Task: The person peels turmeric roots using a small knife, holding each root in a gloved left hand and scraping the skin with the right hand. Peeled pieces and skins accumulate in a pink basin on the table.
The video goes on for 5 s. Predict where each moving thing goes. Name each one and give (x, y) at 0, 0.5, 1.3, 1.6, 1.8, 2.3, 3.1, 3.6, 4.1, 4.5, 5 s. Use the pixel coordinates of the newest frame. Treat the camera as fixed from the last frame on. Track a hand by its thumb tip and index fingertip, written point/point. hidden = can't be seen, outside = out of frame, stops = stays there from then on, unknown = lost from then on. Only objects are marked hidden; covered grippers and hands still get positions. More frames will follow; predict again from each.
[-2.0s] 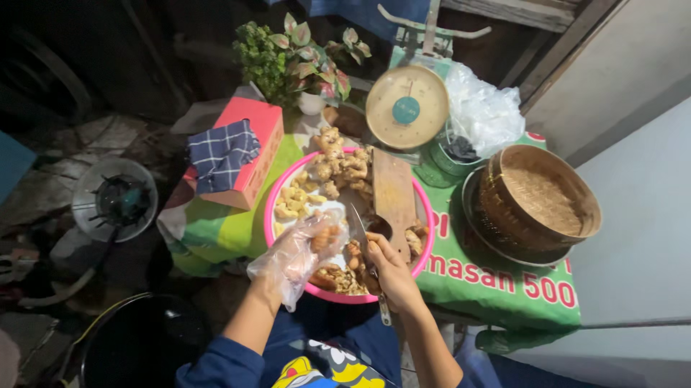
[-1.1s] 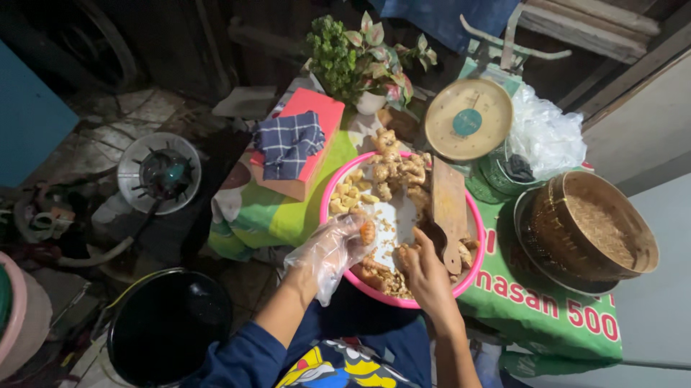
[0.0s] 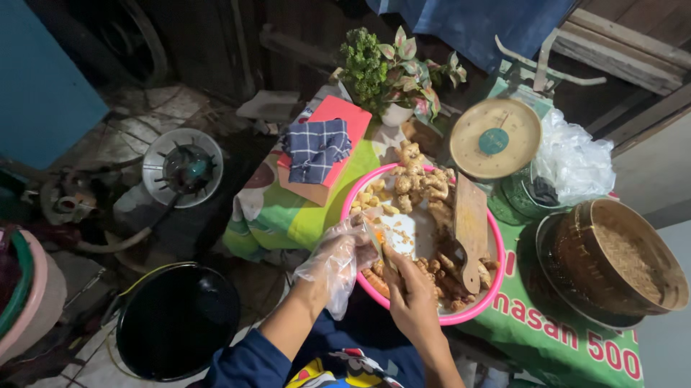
small kitchen knife: (378, 244) (380, 249) (385, 256) (386, 256) (386, 257) (388, 256) (402, 260) (401, 265) (425, 276) (403, 264) (373, 271)
orange turmeric root: (378, 236) (379, 243) (378, 245) (380, 250) (380, 255) (378, 257) (387, 268) (384, 272) (374, 260) (373, 259) (373, 255)
left hand: (364, 225)/(377, 209) (367, 233)/(380, 215) (371, 235)/(381, 220) (380, 237)/(386, 230) (384, 236)/(395, 229) (379, 238)/(390, 232) (383, 249)/(396, 244) (384, 253)/(394, 250) (372, 246)/(376, 234) (367, 247)/(372, 233) (349, 248)/(364, 237)
right hand: (389, 275)/(389, 249) (384, 271)/(386, 252) (392, 282)/(390, 254) (391, 279)/(392, 257) (392, 274)/(394, 257) (394, 279)/(393, 249) (403, 277)/(403, 253) (406, 272)/(397, 256) (409, 285)/(423, 270) (406, 284)/(408, 260) (377, 290)/(384, 261)

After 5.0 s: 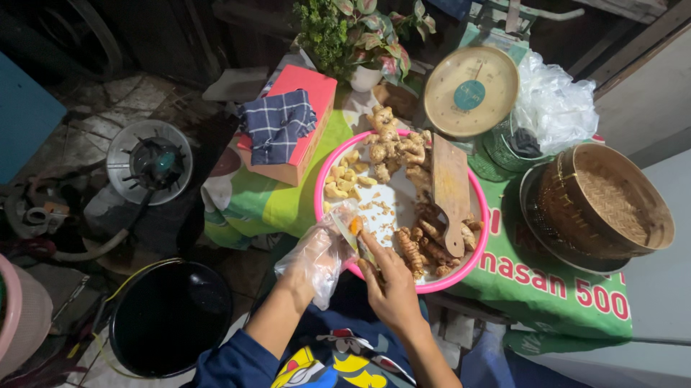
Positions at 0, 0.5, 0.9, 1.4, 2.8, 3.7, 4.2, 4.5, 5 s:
small kitchen knife: (355, 245) (357, 241) (361, 233) (358, 236) (357, 240) (366, 239) (391, 234) (405, 240) (396, 240)
orange turmeric root: (355, 227) (354, 228) (356, 236) (351, 231) (346, 235) (352, 245) (360, 243) (351, 246) (359, 245)
left hand: (329, 223)/(345, 210) (336, 226)/(346, 213) (338, 226)/(348, 214) (334, 222)/(348, 205) (341, 223)/(350, 214) (353, 223)/(362, 217) (349, 229)/(357, 218) (346, 226)/(356, 221) (349, 235)/(360, 226)
right hand: (361, 264)/(365, 233) (360, 259)/(365, 235) (365, 248)/(366, 228) (365, 257)/(364, 232) (365, 260)/(366, 229) (369, 256)/(366, 231) (398, 244)/(391, 233) (394, 251)/(398, 239) (393, 266)/(390, 241)

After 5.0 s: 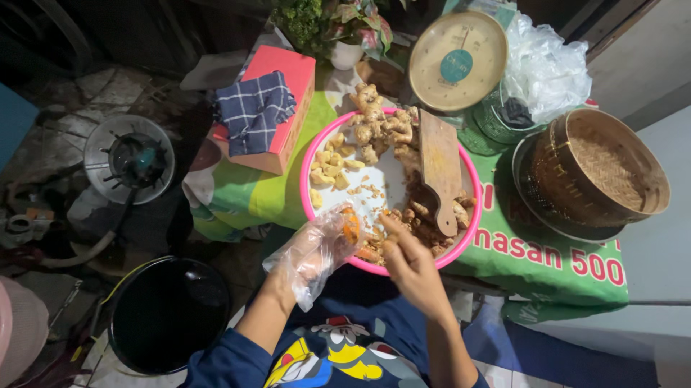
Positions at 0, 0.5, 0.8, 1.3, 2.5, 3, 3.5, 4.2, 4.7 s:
small kitchen knife: (387, 219) (357, 249) (357, 250) (357, 245) (357, 254) (364, 242) (385, 239) (364, 250) (370, 242)
orange turmeric root: (350, 227) (351, 228) (352, 229) (356, 234) (347, 242) (355, 246) (351, 241) (357, 242) (358, 248)
left hand: (338, 218)/(350, 207) (341, 215)/(354, 213) (339, 220)/(350, 213) (343, 228)/(354, 222) (337, 230)/(348, 216) (352, 231)/(362, 223) (342, 226)/(353, 219) (347, 229)/(357, 220) (355, 229)/(363, 220)
right hand: (386, 246)/(380, 220) (364, 267)/(364, 233) (363, 266)/(362, 236) (359, 258)/(365, 243) (360, 270)/(360, 239) (364, 259)/(366, 238) (388, 248)/(387, 236) (364, 262)/(367, 240) (378, 254)/(370, 241)

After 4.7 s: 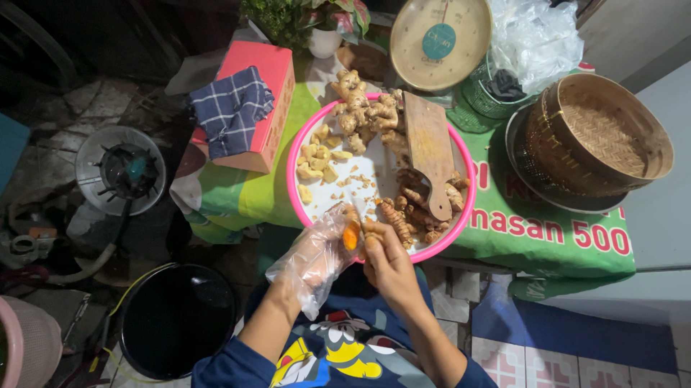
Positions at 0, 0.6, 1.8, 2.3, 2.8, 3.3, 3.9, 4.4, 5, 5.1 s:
small kitchen knife: (362, 228) (368, 228) (353, 229) (354, 230) (357, 233) (375, 235) (356, 233) (401, 235) (377, 217) (375, 219)
left hand: (345, 216)/(353, 206) (336, 211)/(346, 201) (334, 227)/(345, 206) (334, 228)/(346, 208) (336, 227)/(347, 210) (334, 214)/(350, 211) (338, 219)/(353, 213) (350, 215)/(365, 210) (354, 222)/(356, 206) (350, 224)/(358, 209)
right hand: (370, 239)/(362, 227) (369, 243)/(369, 222) (357, 247)/(357, 226) (361, 247)/(360, 225) (361, 245)/(355, 225) (382, 234)/(375, 229) (360, 249)/(360, 225) (411, 221)/(387, 216) (387, 245)/(384, 219) (381, 246)/(380, 220)

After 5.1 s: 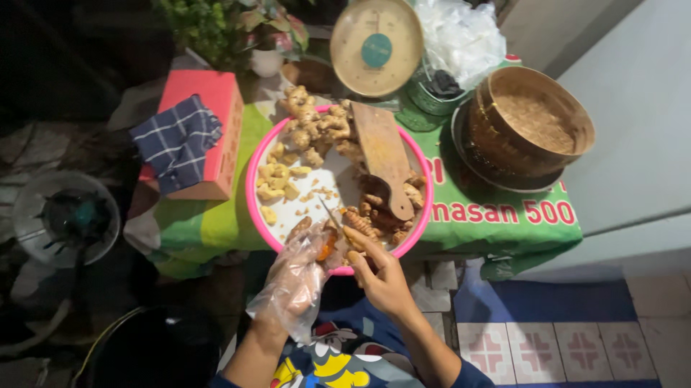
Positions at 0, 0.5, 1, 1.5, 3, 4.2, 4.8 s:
small kitchen knife: (341, 231) (326, 239) (325, 227) (334, 216) (353, 225) (337, 224) (315, 238)
orange turmeric root: (326, 245) (322, 243) (319, 236) (326, 235) (313, 233) (307, 208) (312, 208)
left hand: (317, 239)/(324, 223) (313, 246)/(319, 224) (314, 236)/(324, 214) (321, 228)/(329, 217) (299, 228)/(318, 218) (302, 212)/(304, 187) (304, 215)/(316, 193)
right hand: (351, 257)/(347, 231) (336, 260)/(334, 229) (333, 251)/(332, 220) (337, 241)/(339, 217) (355, 236)/(349, 219) (347, 238)/(329, 220) (328, 262)/(321, 233)

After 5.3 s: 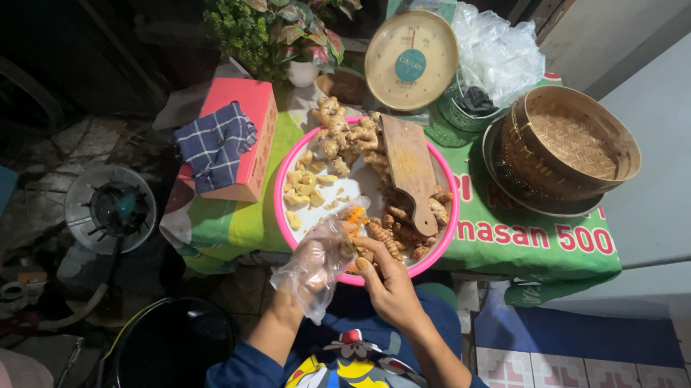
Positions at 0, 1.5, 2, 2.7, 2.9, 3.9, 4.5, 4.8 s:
small kitchen knife: (351, 244) (373, 228) (371, 278) (404, 300) (388, 254) (367, 284) (365, 280) (368, 271)
orange turmeric root: (352, 221) (338, 225) (312, 223) (348, 245) (357, 249) (360, 255) (363, 254) (365, 257)
pink basin: (367, 200) (367, 200) (368, 203) (379, 230) (379, 224) stops
left hand: (344, 228)/(358, 201) (332, 218)/(340, 201) (310, 215)/(310, 206) (340, 245)/(341, 229) (353, 241)/(354, 223) (356, 254)/(359, 232) (362, 254)/(370, 235) (356, 257)/(362, 243)
right hand: (359, 263)/(353, 241) (380, 242)/(373, 239) (377, 292)/(385, 283) (405, 324)/(407, 295) (404, 291)/(395, 260) (376, 304)/(370, 272) (377, 303)/(373, 272) (376, 290)/(375, 267)

